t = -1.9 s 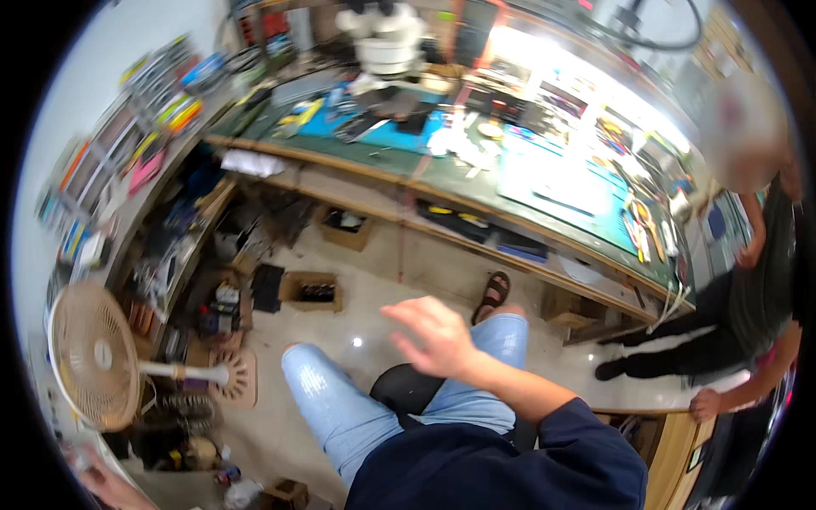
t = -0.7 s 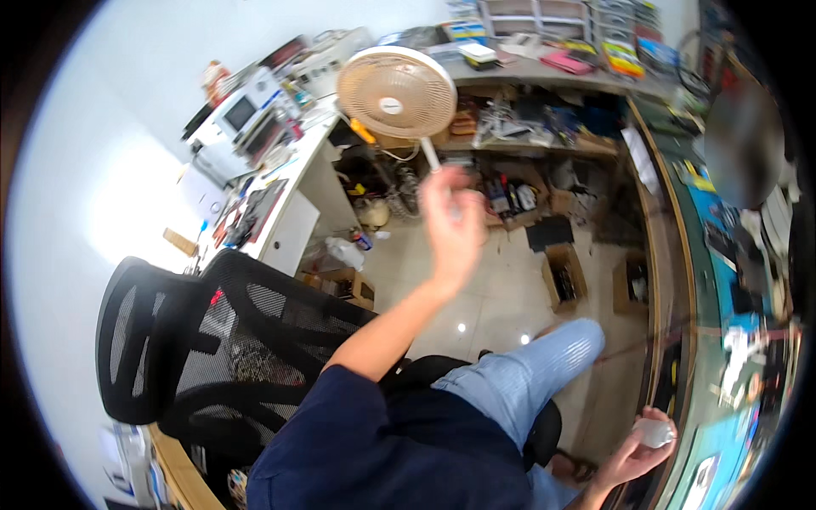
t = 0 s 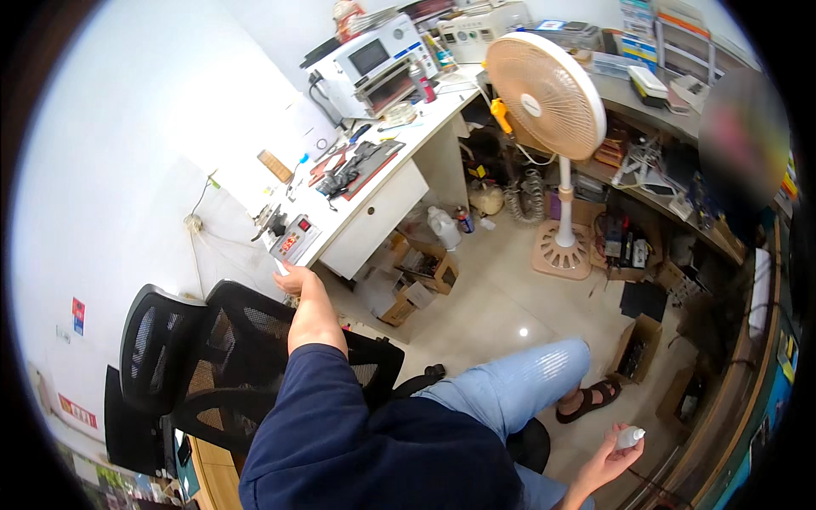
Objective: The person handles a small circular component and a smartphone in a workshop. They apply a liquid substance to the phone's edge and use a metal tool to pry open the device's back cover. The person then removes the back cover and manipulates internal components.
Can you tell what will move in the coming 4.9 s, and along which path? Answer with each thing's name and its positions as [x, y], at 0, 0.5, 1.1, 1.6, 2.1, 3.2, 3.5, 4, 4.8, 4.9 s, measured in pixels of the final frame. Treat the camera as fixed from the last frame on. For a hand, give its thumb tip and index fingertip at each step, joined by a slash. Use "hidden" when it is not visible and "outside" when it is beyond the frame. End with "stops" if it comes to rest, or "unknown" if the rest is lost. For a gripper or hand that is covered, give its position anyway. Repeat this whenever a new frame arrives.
small clear squeeze bottle: [629, 439] [620, 427] [612, 444] [609, 445] [611, 435] [614, 416] outside outside hidden hidden
left hand: [282, 256]/[276, 270] [288, 251]/[282, 264] [307, 235]/[277, 258] [304, 236]/[277, 258] [256, 186]/[249, 189] [263, 112]/[261, 112] [465, 119]/[477, 106] unknown
right hand: [614, 437]/[639, 430] [607, 429]/[631, 419] [598, 442]/[625, 439] [594, 441]/[623, 438] [596, 431]/[625, 429] [605, 441]/[628, 441] outside outside unknown

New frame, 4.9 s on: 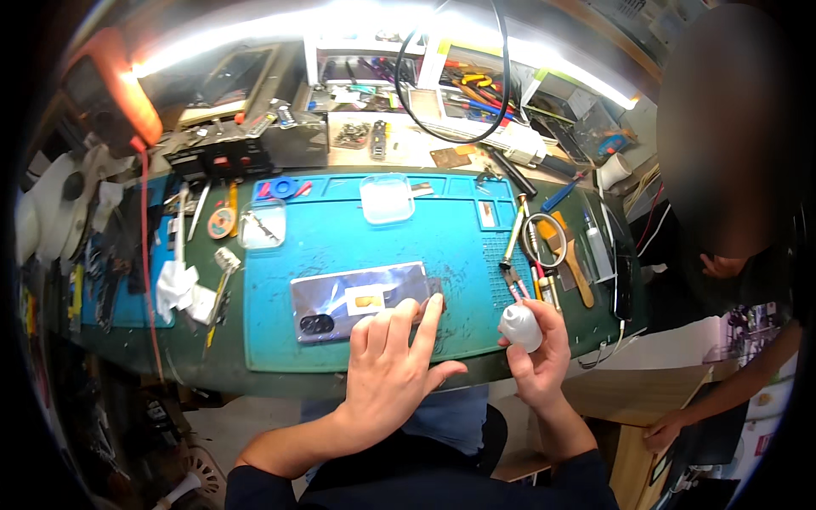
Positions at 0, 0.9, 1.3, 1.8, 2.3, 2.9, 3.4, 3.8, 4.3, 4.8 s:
small clear squeeze bottle: [520, 328] [481, 296] [487, 313] [464, 202] [457, 206] stops
left hand: [456, 369]/[434, 303] [455, 366]/[441, 314] [449, 362]/[438, 321] [447, 363]/[438, 318] [445, 363]/[439, 319] [378, 327]/[383, 259] [371, 320]/[385, 255] [371, 323]/[390, 257] [369, 327]/[404, 263] [372, 330]/[416, 275]
right hand: [510, 346]/[524, 302] [485, 317]/[481, 278] [491, 334]/[487, 295] [458, 220]/[474, 184] [442, 288]/[461, 289] [437, 285]/[449, 287] [429, 286]/[433, 286] [429, 291]/[431, 293] [430, 308]/[434, 309] [419, 302]/[417, 315]

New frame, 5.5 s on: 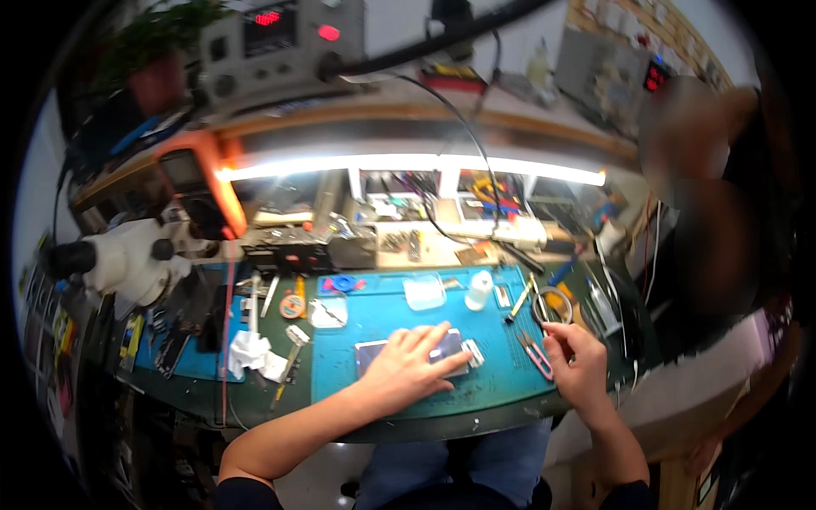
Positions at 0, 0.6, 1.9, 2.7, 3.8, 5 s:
blue-purple smartphone: [411, 356] [415, 361] [423, 357] [395, 356] [390, 360] [399, 359]
thin black pry card: hidden hidden [340, 178] [471, 334] [467, 343] [463, 346]
left hand: [443, 386]/[469, 354] [456, 365]/[460, 316] [439, 384]/[443, 330] [412, 386]/[459, 358] [413, 385]/[457, 359] [422, 377]/[440, 328]
right hand: [547, 338]/[547, 324] [304, 126]/[299, 110] [349, 181]/[355, 166] [469, 339]/[466, 331] [461, 349]/[459, 343] [459, 344]/[459, 347]

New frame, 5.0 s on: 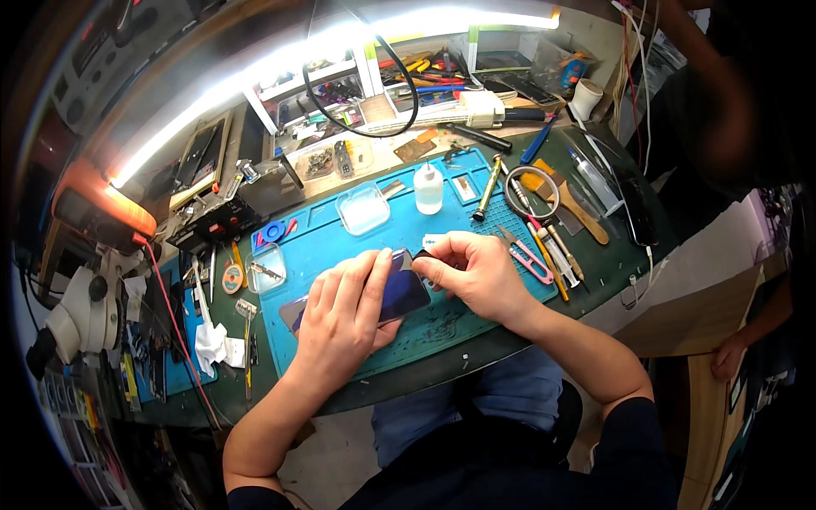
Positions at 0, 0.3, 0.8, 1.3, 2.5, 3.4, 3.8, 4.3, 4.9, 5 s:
blue-purple smartphone: [361, 298] [360, 299] [358, 302] [354, 300] [321, 279] [338, 294] [324, 282] [351, 301] [364, 320] [365, 323]
thin black pry card: [427, 266] [424, 265] [426, 258] [440, 268] [387, 338] [388, 334] [384, 318] [395, 283] [413, 253] [411, 252]
left hand: [390, 315]/[386, 253] [389, 316]/[387, 256] [388, 315]/[393, 259] [387, 309]/[404, 278] [317, 255]/[301, 200] [336, 268]/[323, 211] [321, 257]/[304, 204] [350, 277]/[339, 221] [371, 300]/[365, 240] [371, 301]/[366, 243]
right hand: [419, 266]/[424, 267] [416, 259]/[419, 261] [417, 259]/[421, 255] [425, 290]/[420, 270] [371, 326]/[375, 330] [371, 323]/[375, 324] [372, 322]/[375, 321] [385, 277]/[379, 280] [403, 257]/[400, 254] [401, 260]/[401, 254]

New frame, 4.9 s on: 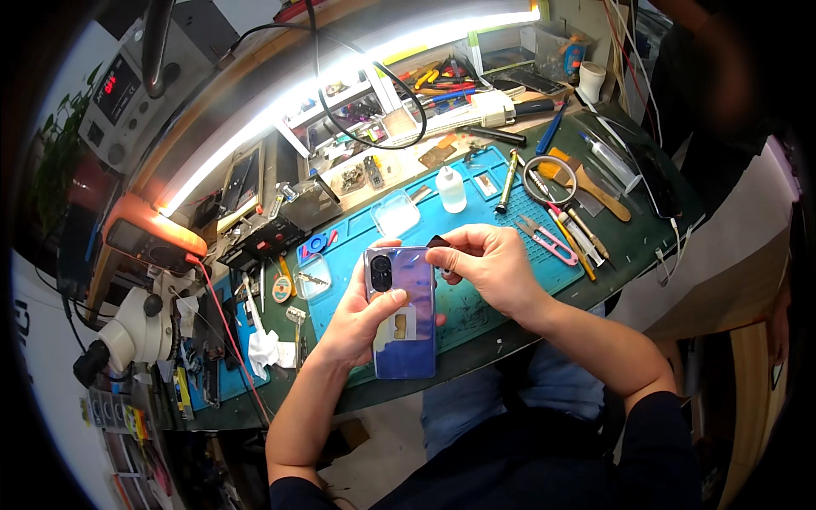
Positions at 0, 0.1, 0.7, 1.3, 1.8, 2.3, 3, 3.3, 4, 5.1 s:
blue-purple smartphone: [402, 314] [402, 316] [408, 286] [414, 294] [413, 291] [380, 281] [381, 280] [381, 278] [380, 278] [374, 274]
thin black pry card: [440, 247] [437, 246] [457, 248] [465, 244] [459, 230] [469, 244] [482, 260] [482, 260] [482, 260] [435, 299]
left hand: [406, 293]/[398, 242] [405, 294]/[399, 244] [418, 293]/[419, 249] [450, 313]/[425, 247] [454, 307]/[420, 233] [348, 244]/[355, 219] [349, 251]/[337, 211] [349, 251]/[339, 211] [353, 254]/[338, 211] [345, 255]/[321, 229]
right hand: [432, 253]/[430, 251] [430, 256]/[431, 251] [450, 263]/[455, 248] [460, 256]/[463, 242] [455, 230]/[458, 227] [408, 311]/[397, 246] [391, 302]/[376, 254] [391, 300]/[377, 253] [394, 301]/[377, 252] [448, 310]/[444, 294]

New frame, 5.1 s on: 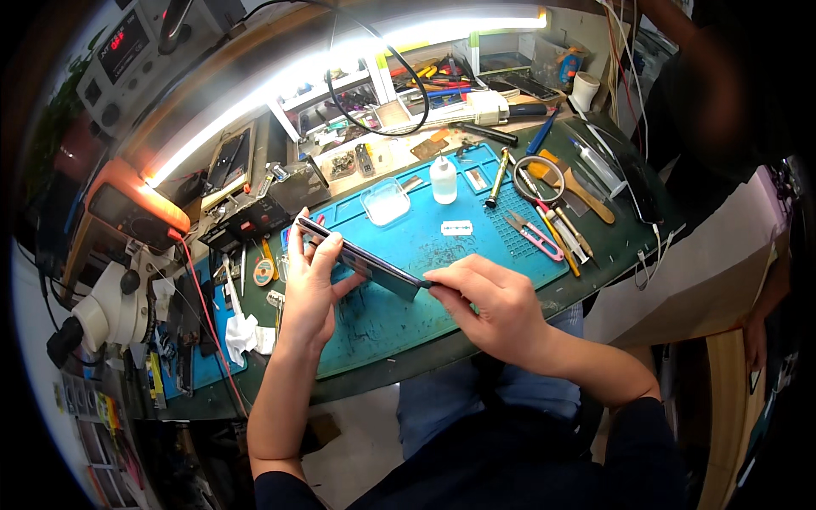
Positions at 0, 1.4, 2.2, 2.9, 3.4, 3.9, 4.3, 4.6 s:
blue-purple smartphone: [361, 260] [326, 261] [325, 263] [318, 257] [391, 244] [365, 266] stops
thin black pry card: [428, 283] [383, 324] [382, 326] [387, 309] [451, 205] [379, 238] [384, 257] [432, 270]
left hand: [334, 238]/[309, 212] [290, 229]/[330, 212] [287, 233]/[332, 218] [280, 243]/[307, 209] [353, 288]/[345, 251] [371, 273]/[354, 223] [371, 272]/[342, 238] [366, 265]/[331, 246]
right hand: [438, 296]/[436, 279] [375, 318]/[386, 338] [372, 320]/[386, 341] [381, 301]/[388, 327] [441, 217]/[443, 231] [380, 259]/[404, 248] [384, 274]/[397, 266] [428, 272]/[439, 256]

